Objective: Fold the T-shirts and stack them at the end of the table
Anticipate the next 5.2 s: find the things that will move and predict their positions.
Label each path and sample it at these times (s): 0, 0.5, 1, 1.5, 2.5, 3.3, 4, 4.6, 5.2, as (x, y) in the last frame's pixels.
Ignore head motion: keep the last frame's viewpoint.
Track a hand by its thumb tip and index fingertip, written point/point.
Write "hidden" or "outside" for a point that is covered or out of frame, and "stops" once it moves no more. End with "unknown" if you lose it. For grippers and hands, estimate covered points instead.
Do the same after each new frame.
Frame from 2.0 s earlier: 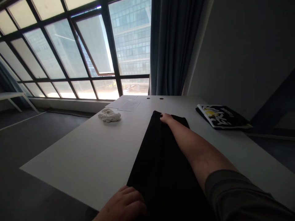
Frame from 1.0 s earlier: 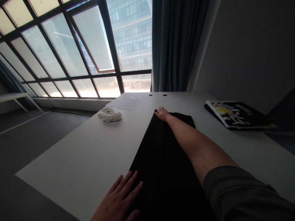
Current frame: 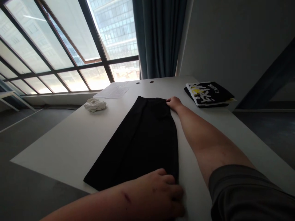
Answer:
black T-shirt: (145, 138) (135, 138) (132, 139) (134, 141) (130, 138) (139, 136) (140, 133) (139, 132) (139, 143)
left hand: (174, 217)/(177, 213) (120, 188)/(123, 197) (111, 186)/(117, 183) (110, 182)/(118, 180) (93, 171)/(111, 163) (119, 144)/(118, 143) (119, 140)/(125, 134) (120, 137)/(125, 135) (122, 132)/(127, 126)
right hand: (167, 103)/(166, 101) (156, 94)/(156, 95) (146, 103)/(147, 99) (146, 119)/(143, 119) (144, 187)/(127, 180) (156, 149)/(159, 151) (160, 142)/(159, 139) (161, 139)/(153, 136) (158, 137)/(155, 130)

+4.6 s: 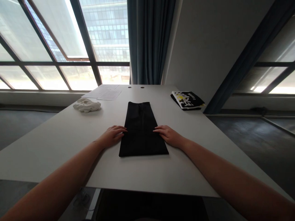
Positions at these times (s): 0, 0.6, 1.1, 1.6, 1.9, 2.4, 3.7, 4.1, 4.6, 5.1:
black T-shirt: (142, 129) (141, 140) (142, 143) (142, 142) (141, 138) (142, 144) (139, 137) (140, 127) (143, 119) (147, 138)
left hand: (124, 135)/(128, 132) (125, 130)/(128, 125) (130, 112)/(129, 108) (130, 107)/(129, 103) (129, 104)/(127, 100) (124, 128)/(127, 128) (137, 168)/(135, 157) (126, 144)/(133, 142) (125, 126)/(125, 125) (127, 126)/(128, 128)
right hand: (160, 134)/(153, 132) (158, 133)/(154, 127) (149, 112)/(150, 109) (149, 105)/(150, 104) (148, 105)/(151, 100) (156, 125)/(150, 124) (151, 159)/(153, 154) (161, 144)/(150, 143) (163, 130)/(159, 130) (165, 125)/(165, 129)

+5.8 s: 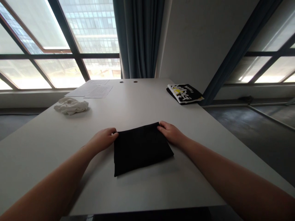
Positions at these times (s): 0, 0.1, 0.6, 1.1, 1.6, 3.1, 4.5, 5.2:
black T-shirt: (142, 148) (142, 150) (144, 148) (144, 149) (145, 149) (136, 166) (172, 87) (184, 89)
left hand: (118, 133)/(117, 137) (118, 134)/(117, 137) (132, 139)/(133, 131) (137, 146)/(136, 133) (139, 147)/(141, 135) (134, 140)/(133, 144) (123, 136)/(120, 138) (140, 149)/(147, 137)
right hand: (157, 128)/(159, 131) (157, 130)/(160, 131) (155, 132)/(151, 126) (152, 134)/(151, 126) (153, 136)/(151, 130) (154, 154)/(142, 144) (182, 81)/(178, 75) (190, 94)/(194, 91)

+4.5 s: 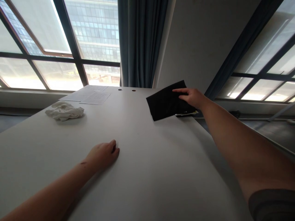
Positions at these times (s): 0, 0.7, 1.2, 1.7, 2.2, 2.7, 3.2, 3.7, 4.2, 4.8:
black T-shirt: (169, 101) (180, 102) (182, 103) stops
white T-shirt: (65, 112) (65, 112) (65, 112) (65, 112) (64, 110) (101, 111) (146, 131) (143, 133) (136, 137) (142, 142)
left hand: (118, 148)/(114, 150) (135, 164)/(143, 151) (150, 148)/(152, 136) (117, 126)/(113, 118) (81, 117)/(73, 110) (112, 122)/(107, 118) (129, 141)/(130, 134) (126, 137)/(124, 138) (116, 127)/(115, 128) (127, 136)/(127, 138)
right hand: (179, 96)/(175, 91) (186, 107)/(189, 104) (178, 116)/(185, 111) (162, 128)/(163, 123) (140, 153)/(140, 140) (144, 145)/(140, 140) (154, 145)/(149, 136) (156, 140)/(153, 132) (153, 144)/(152, 145) (155, 140)/(153, 140)

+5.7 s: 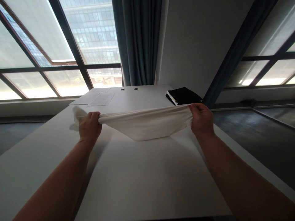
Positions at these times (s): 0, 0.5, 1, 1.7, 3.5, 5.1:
white T-shirt: (143, 123) (150, 131) (148, 126) (147, 159) (148, 145) (148, 153)
left hand: (100, 119)/(101, 116) (117, 135)/(119, 129) (103, 121)/(107, 121) (118, 134)/(114, 129) (98, 128)/(102, 129) (128, 136)/(128, 131)
right hand: (191, 105)/(189, 106) (182, 110)/(181, 112) (190, 107)/(187, 111) (158, 150)/(149, 140) (152, 189)/(134, 185) (157, 149)/(154, 145)

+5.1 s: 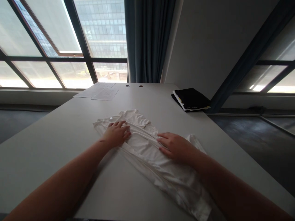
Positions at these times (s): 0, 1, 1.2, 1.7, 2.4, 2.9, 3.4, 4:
white T-shirt: (150, 153) (160, 150) (160, 151) (149, 147) (146, 160) (145, 158) stops
left hand: (130, 134)/(130, 129) (143, 161)/(149, 156) (142, 174)/(149, 173) (126, 136)/(124, 140) (113, 121)/(110, 123) (115, 126)/(112, 124) (112, 128)/(112, 128) (87, 118)/(84, 116)
right hand: (160, 150)/(157, 145) (169, 133)/(167, 127) (165, 136)/(160, 133) (168, 150)/(169, 150) (162, 137)/(161, 136) (165, 140)/(157, 134) (165, 143)/(158, 136) (163, 140)/(159, 134)

